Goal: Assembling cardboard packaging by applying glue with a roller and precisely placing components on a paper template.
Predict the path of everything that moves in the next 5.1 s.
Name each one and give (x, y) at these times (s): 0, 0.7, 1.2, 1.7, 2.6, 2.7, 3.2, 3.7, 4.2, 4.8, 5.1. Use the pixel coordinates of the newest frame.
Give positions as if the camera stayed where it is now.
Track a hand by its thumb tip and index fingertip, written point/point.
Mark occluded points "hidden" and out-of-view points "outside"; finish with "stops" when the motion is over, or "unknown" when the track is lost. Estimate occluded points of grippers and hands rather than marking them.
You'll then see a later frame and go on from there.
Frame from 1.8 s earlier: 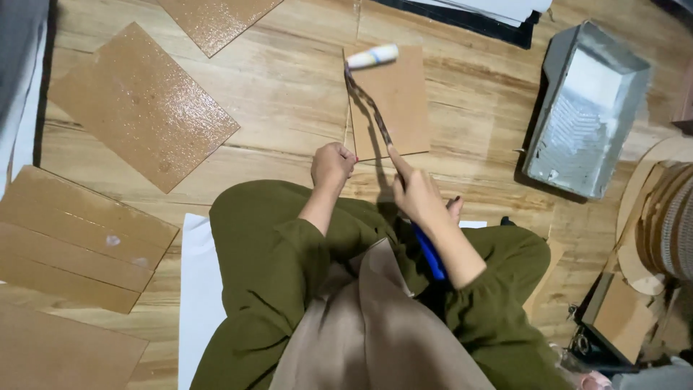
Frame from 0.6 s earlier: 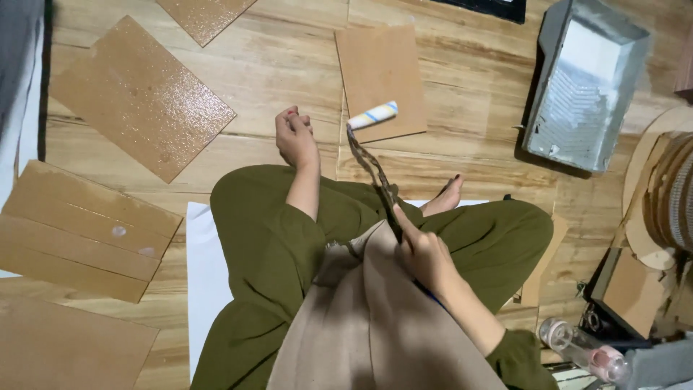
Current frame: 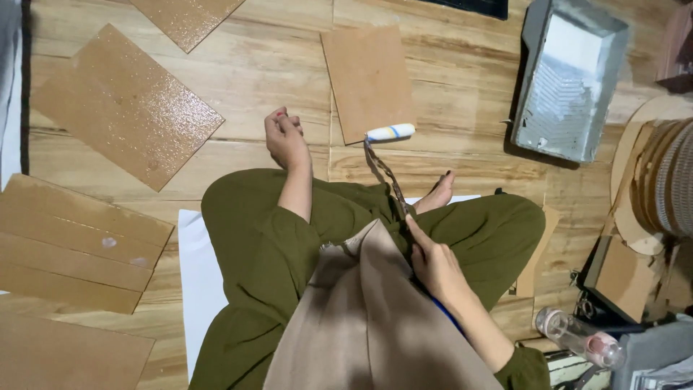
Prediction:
paint roller with blue handle: (409, 217) (420, 204) (422, 213) (412, 105) (389, 105) (391, 119) (366, 175) (203, 286) (126, 269) (104, 257) (151, 261)
left hand: (281, 117)/(286, 110) (281, 118)/(285, 111) (283, 117)/(286, 108) (283, 120)/(286, 111) (287, 120)/(289, 110) (288, 120)/(289, 110) (203, 166)/(197, 150) (64, 306)/(34, 306) (70, 300)/(56, 295) (82, 298)/(77, 291) (86, 298)/(81, 291)
right hand: (416, 251)/(406, 217) (424, 237)/(416, 204) (429, 240)/(421, 208) (418, 133)/(411, 106) (394, 131)/(385, 103) (396, 145)/(388, 116) (376, 211)/(361, 179) (258, 300)/(206, 286) (172, 287)/(132, 267) (150, 274)/(111, 255) (191, 277)/(153, 258)

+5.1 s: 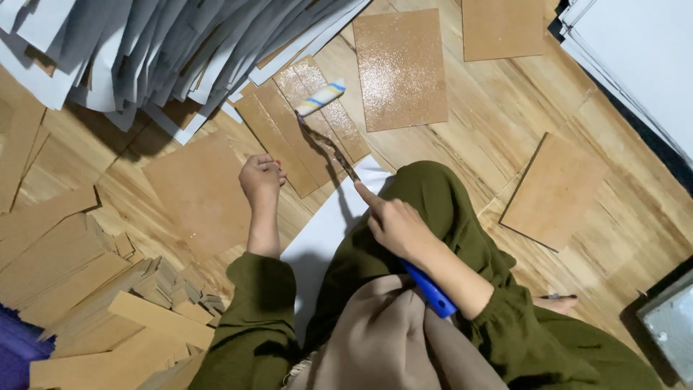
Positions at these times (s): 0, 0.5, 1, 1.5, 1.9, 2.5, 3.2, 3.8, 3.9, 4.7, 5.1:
paint roller with blue handle: (358, 184) (361, 182) (336, 177) (331, 186) (351, 214) (344, 224) (353, 257) (366, 263) (361, 260) (381, 257) (393, 226)
left hand: (271, 168)/(271, 161) (272, 167)/(270, 161) (274, 167)/(272, 160) (272, 168)/(269, 161) (267, 167)/(269, 158) (246, 137)/(249, 133) (250, 133)/(251, 134) (246, 129)/(247, 131) stops
right hand: (372, 217)/(358, 184) (381, 223)/(365, 187) (356, 215)/(340, 180) (354, 223)/(338, 190) (376, 253)/(358, 218) (371, 261)/(351, 225) (384, 294)/(361, 259) (392, 297)/(370, 263) (387, 294)/(364, 261) (400, 296)/(382, 260) (407, 265)/(390, 230)

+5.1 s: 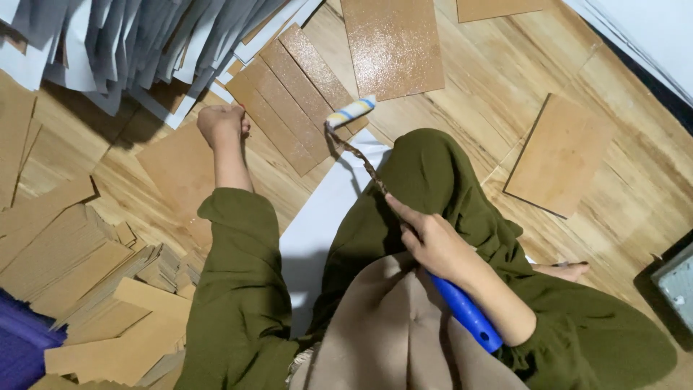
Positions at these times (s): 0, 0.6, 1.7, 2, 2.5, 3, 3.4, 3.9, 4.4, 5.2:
paint roller with blue handle: (390, 198) (404, 214) outside outside (684, 342) stops
brown rectangular cardboard panel: (559, 156) (559, 156) (559, 156) (559, 156) (551, 163) (556, 167) (626, 200) outside outside outside
left hand: (237, 112)/(238, 114) (234, 112)/(235, 113) (270, 98)/(274, 105) (466, 118)/(474, 106) (505, 168)/(496, 158) (503, 168)/(507, 157) (577, 192)/(580, 182) outside (522, 157)/(523, 149) (531, 87)/(539, 79)
right hand: (408, 238)/(389, 204) (426, 250)/(407, 218) outside outside (587, 215)/(573, 212) (578, 222)/(578, 209) (629, 266)/(636, 250) outside outside (689, 26)/outside

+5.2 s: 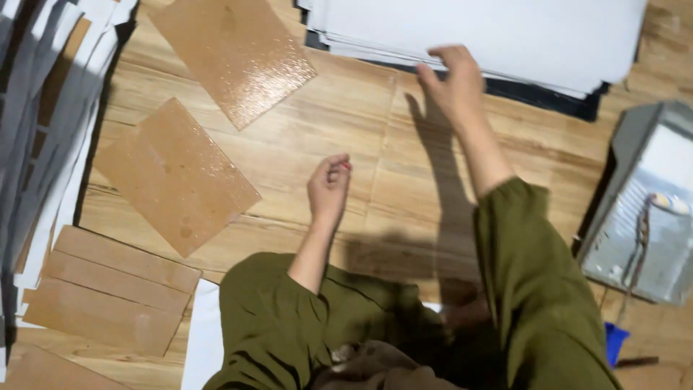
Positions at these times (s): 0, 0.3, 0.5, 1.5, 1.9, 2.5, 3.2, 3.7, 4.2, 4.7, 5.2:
white paper sheet: hidden (440, 16) (431, 16) (449, 198) (441, 179) (449, 176) (446, 149) stops
left hand: (344, 171)/(347, 159) (344, 157)/(346, 144) (343, 156)/(348, 147) (340, 189)/(330, 180) (323, 191)/(311, 186) (355, 212)/(348, 195) (451, 328)/(450, 295) (271, 112)/(254, 92) (458, 383)/(419, 356) (294, 373)/(272, 375) (179, 152)/(159, 163)
right hand: (421, 68)/(432, 54) (313, 21)/outside (326, 19)/(331, 14) (448, 245)/(483, 224) (449, 208)/(478, 181) (459, 216)/(484, 193) (664, 383)/(673, 374) (512, 213)/(508, 195) (488, 197)/(487, 185) (468, 239)/(463, 232) (435, 205)/(432, 192)

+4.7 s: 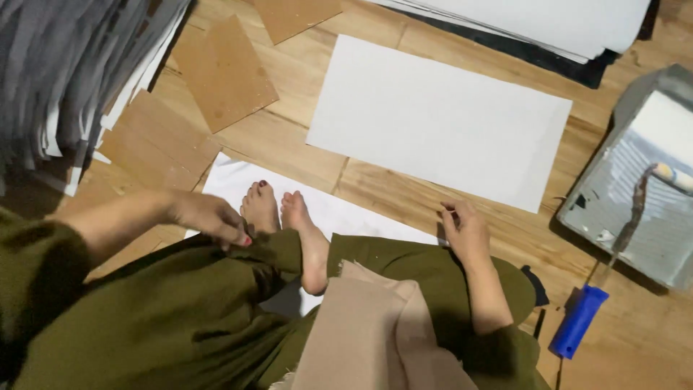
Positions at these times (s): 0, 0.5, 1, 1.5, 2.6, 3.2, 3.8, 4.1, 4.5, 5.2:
brown rectangular cardboard panel: (225, 74) (225, 74) (247, 78) (258, 94) (476, 183) (463, 171) (395, 158) (388, 158) stops
left hand: (244, 239)/(233, 241) (243, 91)/(229, 96) (242, 132)/(218, 140) (243, 148)/(230, 154) (408, 215)/(407, 215) (400, 210)/(407, 208) (335, 176)/(334, 173) stops
right hand: (444, 214)/(442, 207) (427, 180)/(427, 167) (441, 166)/(442, 156) (442, 162)/(443, 151) (441, 198)/(434, 182) (431, 204)/(434, 199) (420, 189)/(423, 189) (413, 185)/(416, 185) stops

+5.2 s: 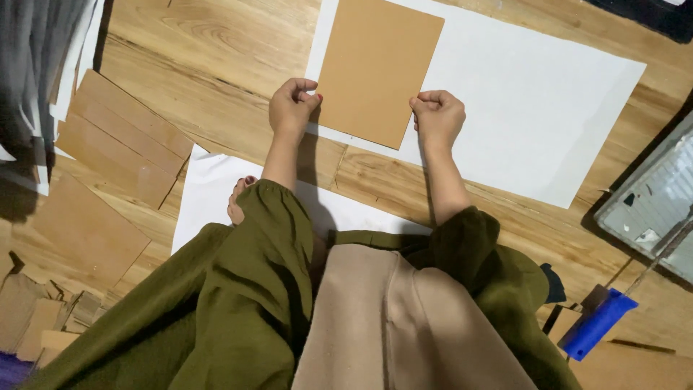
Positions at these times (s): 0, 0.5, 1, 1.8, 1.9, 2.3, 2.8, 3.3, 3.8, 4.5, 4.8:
brown rectangular cardboard panel: (380, 70) (380, 71) (378, 69) (367, 76) (366, 74) (361, 64) stops
narrow brown cardboard strip: (110, 171) (110, 171) (110, 171) (110, 171) (110, 171) (110, 171) (110, 171) (113, 168) (101, 175) (467, 98) (469, 111)
left hand: (318, 100)/(314, 89) (318, 99)/(314, 88) (316, 100)/(313, 90) (311, 110)/(308, 100) (311, 111)/(307, 100) (290, 89)/(289, 83) (181, 173)/(181, 181) (142, 183)/(127, 202) (114, 196)/(112, 200) (436, 138)/(439, 132) (443, 148)/(443, 144)
right hand: (416, 104)/(422, 100) (420, 105)/(424, 100) (419, 103)/(423, 99) (413, 107)/(417, 100) (413, 108)/(415, 100) (433, 122)/(433, 112) (434, 128)/(430, 123) (433, 127)/(430, 123) (443, 127)/(439, 121) (454, 126)/(447, 119) (449, 137)/(447, 133)

